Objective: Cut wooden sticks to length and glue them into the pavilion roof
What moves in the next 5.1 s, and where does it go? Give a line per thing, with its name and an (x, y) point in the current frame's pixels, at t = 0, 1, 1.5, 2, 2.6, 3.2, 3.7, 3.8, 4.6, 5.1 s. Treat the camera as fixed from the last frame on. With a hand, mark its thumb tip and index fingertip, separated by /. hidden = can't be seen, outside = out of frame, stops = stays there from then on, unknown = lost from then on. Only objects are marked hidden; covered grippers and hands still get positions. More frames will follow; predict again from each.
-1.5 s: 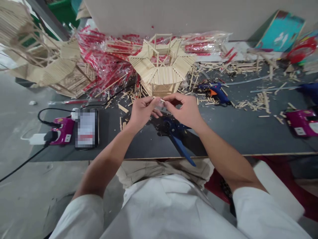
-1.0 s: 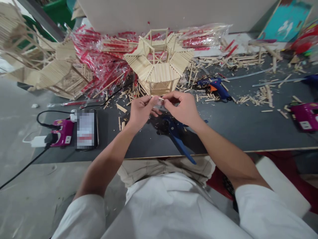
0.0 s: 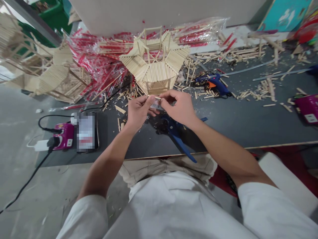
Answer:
clear plastic ruler: (158, 104) (157, 104) (157, 105) (157, 104) (158, 103) (157, 103) (159, 102) (159, 102) (158, 103) (158, 112)
left hand: (156, 95)/(157, 103) (156, 95)/(157, 102) (156, 95)/(157, 102) (155, 95)/(157, 102) (157, 95)/(157, 101) (156, 95)/(158, 101) (156, 95)/(157, 98) (156, 95)/(158, 98) (155, 95)/(153, 95) (153, 103)/(155, 102)

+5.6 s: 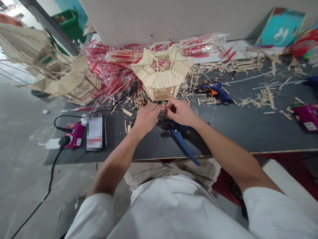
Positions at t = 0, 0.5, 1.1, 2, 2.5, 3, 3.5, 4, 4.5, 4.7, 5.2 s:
blue pipe cutter: (178, 135) (178, 135) (178, 135) (178, 135) (181, 135) (184, 130) (180, 116) (177, 115) stops
left hand: (157, 110)/(162, 109) (157, 109)/(163, 109) (158, 109)/(163, 109) (158, 107)/(164, 105) (160, 108)/(166, 105) (161, 106)/(164, 102) (164, 108)/(165, 105) (164, 110)/(165, 107) stops
right hand: (166, 112)/(168, 111) (167, 112)/(168, 111) (167, 111)/(168, 110) (179, 107)/(178, 102) (189, 146)/(190, 126) (193, 139)/(191, 134) (178, 127)/(183, 129) (175, 126)/(178, 126) (175, 127)/(177, 126) (175, 127)/(177, 128) (174, 126)/(178, 131)

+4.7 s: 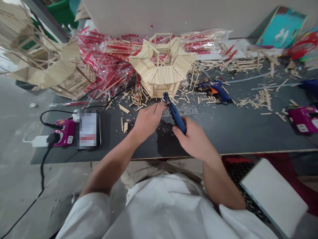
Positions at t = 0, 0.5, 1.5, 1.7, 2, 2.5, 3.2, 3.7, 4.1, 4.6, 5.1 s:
blue pipe cutter: (175, 114) (175, 114) (174, 111) (174, 109) (174, 110) (177, 120) (179, 130) stops
blue hot glue gun: (218, 90) (218, 90) (218, 90) (218, 90) (218, 90) (218, 90) (218, 90) (216, 87) (221, 65) (238, 1) (212, 22)
short wooden stick: (166, 104) (167, 104) (167, 104) (168, 103) (168, 105) (160, 96) (160, 90) (163, 42) (160, 52) (166, 55) (169, 59)
left hand: (164, 108)/(165, 105) (164, 107)/(165, 105) (164, 107)/(164, 105) (164, 107)/(165, 105) (163, 108)/(165, 106) (157, 101)/(158, 98) (157, 94)/(159, 91) (163, 45)/(162, 42) (159, 58)/(156, 54) (166, 61)/(163, 58) (170, 67)/(163, 52)
right hand: (174, 126)/(176, 126) (174, 125)/(177, 130) (176, 121)/(179, 129) (177, 121)/(179, 129) (177, 121)/(180, 129) (180, 127)/(188, 131) (201, 105)/(208, 95) (211, 92)/(220, 91) unknown

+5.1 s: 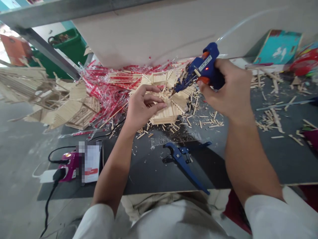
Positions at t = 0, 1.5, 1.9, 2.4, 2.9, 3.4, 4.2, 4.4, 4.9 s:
blue hot glue gun: (204, 68) (194, 74) (203, 65) (197, 68) (193, 70) stops
short wooden stick: (165, 100) (165, 103) (160, 94) stops
left hand: (167, 107)/(159, 94) (169, 109)/(161, 92) (163, 96)/(149, 86) (155, 88)/(143, 91) (157, 88)/(143, 90) (158, 86)/(144, 92) (158, 88)/(142, 95) stops
right hand: (195, 85)/(203, 74) (198, 88)/(198, 77) (197, 84)/(205, 70) (188, 84)/(197, 75) (187, 83)/(195, 75) (189, 83)/(195, 73) (190, 84)/(196, 75) (190, 84)/(197, 75) (190, 85)/(194, 74)

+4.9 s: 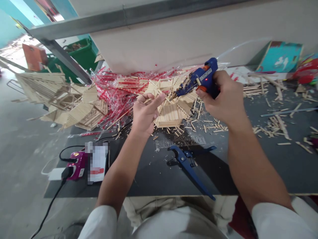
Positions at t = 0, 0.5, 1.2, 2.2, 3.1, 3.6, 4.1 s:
blue hot glue gun: (202, 80) (204, 77) (224, 119) stops
short wooden stick: (167, 97) (166, 97) (164, 99) (164, 109) (165, 110) (168, 112) (164, 111)
left hand: (167, 92)/(151, 99) (166, 94)/(152, 98) (166, 99)/(148, 92) (172, 113)/(162, 101) (175, 116)/(164, 101) (179, 116)/(166, 102) (176, 117)/(165, 100)
right hand: (196, 90)/(200, 80) (198, 92)/(204, 81) (220, 110)/(231, 106) (173, 107)/(165, 114) (170, 109)/(166, 116) (171, 109)/(170, 116) (167, 112)/(163, 108)

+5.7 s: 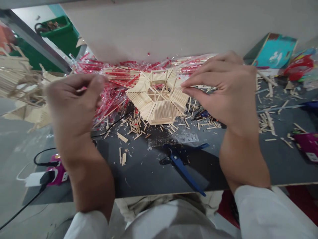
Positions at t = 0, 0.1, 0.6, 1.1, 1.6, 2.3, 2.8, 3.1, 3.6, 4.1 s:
short wooden stick: (181, 88) (178, 89) (160, 90) (156, 89) (155, 90) (158, 90) (160, 89) (160, 89) (160, 90) (161, 92)
left hand: (122, 85)/(121, 80) (107, 76)/(110, 71) (147, 93)/(143, 89) (155, 99)/(150, 92) (156, 99)/(152, 91) (162, 99)/(161, 88) (161, 89)/(156, 85) (163, 94)/(161, 91) (159, 96)/(160, 92) (157, 95)/(159, 93)
right hand: (184, 86)/(182, 87) (180, 89)/(177, 89) (163, 91)/(160, 93) (161, 92)/(158, 94) (160, 92)/(157, 94) (162, 92)/(159, 94) (162, 94)/(161, 88) (163, 92)/(160, 85) (160, 91)/(161, 85) (161, 98)/(161, 77)

